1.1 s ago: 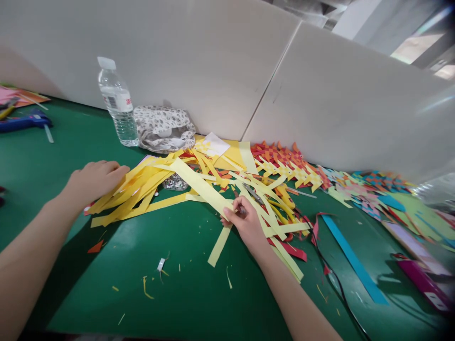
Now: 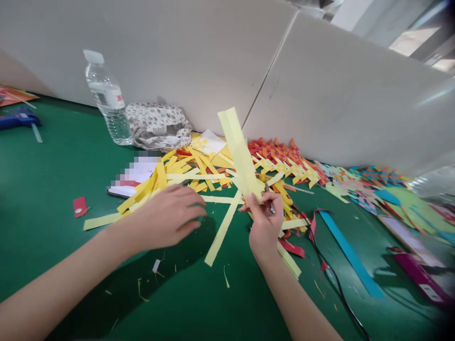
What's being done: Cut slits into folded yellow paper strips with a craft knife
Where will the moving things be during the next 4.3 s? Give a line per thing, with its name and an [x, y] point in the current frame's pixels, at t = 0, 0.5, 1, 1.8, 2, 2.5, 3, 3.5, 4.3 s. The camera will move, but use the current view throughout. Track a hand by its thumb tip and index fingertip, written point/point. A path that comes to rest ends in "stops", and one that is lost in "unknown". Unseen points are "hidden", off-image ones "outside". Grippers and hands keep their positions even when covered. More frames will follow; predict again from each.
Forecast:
wide folded pale yellow paper strip: [240, 157] [243, 155] [197, 191] [213, 218] [213, 217] [221, 230] [217, 219] [197, 156] [204, 205]
maroon craft knife: [270, 203] [273, 204] [254, 200] [243, 209] [243, 209] [242, 207] [242, 208] [253, 213] [247, 203]
narrow pale yellow paper strip: [223, 229] [241, 220] [239, 224] stops
left hand: [200, 223]/[203, 221] [242, 222]/[242, 209] [205, 194]/[197, 201] [205, 223]/[202, 217] [210, 227]/[203, 217] [221, 248]/[216, 230] [205, 244]/[220, 243] [178, 173]/[184, 165] [193, 207]/[193, 209]
right hand: [249, 193]/[262, 203] [253, 193]/[265, 203] [244, 198]/[241, 216] [231, 204]/[226, 196] [231, 203]/[226, 196] [231, 207]/[227, 198] [232, 207]/[226, 199] [247, 211]/[237, 202] [246, 194]/[238, 200]

